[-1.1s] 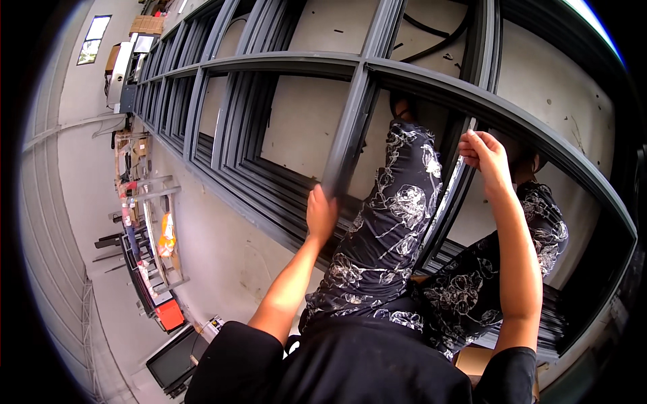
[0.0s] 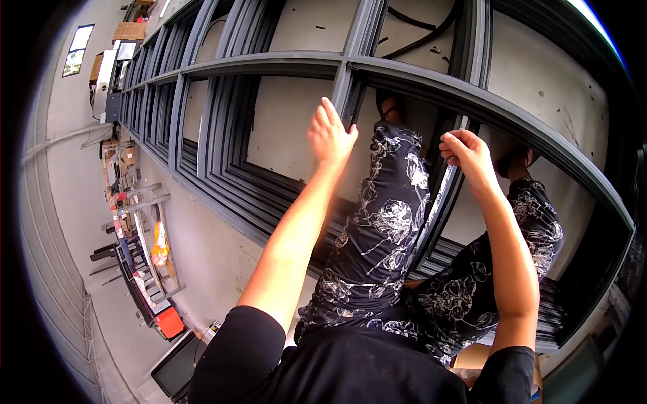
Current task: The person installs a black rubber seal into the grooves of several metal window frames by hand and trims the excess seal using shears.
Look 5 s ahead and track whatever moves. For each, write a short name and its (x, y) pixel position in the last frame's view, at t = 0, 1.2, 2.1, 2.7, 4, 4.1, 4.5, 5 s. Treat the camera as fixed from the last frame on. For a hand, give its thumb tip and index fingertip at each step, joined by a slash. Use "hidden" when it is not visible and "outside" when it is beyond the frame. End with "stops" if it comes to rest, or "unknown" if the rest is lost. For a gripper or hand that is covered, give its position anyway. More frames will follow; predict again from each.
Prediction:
shears with yellow and red handles: hidden hidden hidden (414, 168) (422, 141) (411, 136) (395, 134) (393, 136)
left hand: (351, 126)/(321, 100) (346, 120)/(324, 97) (353, 136)/(333, 123) (351, 129)/(333, 118) (358, 135)/(346, 128) (353, 134)/(333, 122) (362, 131)/(330, 109) (358, 126)/(333, 110)
right hand: (447, 135)/(442, 139) (443, 141)/(440, 144) (418, 166)/(423, 164) (414, 167)/(422, 171) (404, 155)/(421, 150) (392, 143)/(416, 147) (377, 140)/(404, 147) (378, 141)/(403, 149)

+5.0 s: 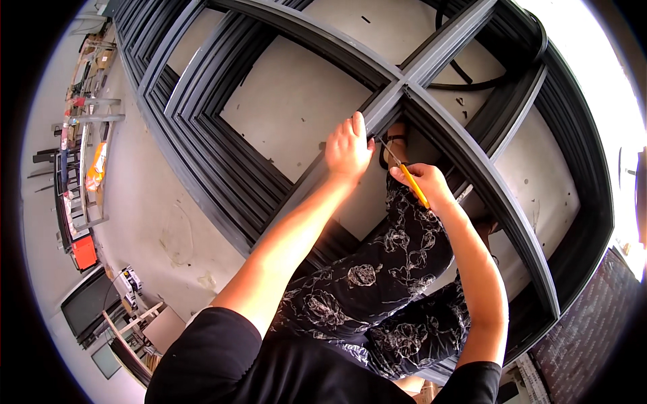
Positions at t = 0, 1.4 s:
shears with yellow and red handles: (403, 170) (448, 193)
right hand: (391, 171)/(404, 184) (450, 183)/(433, 190)

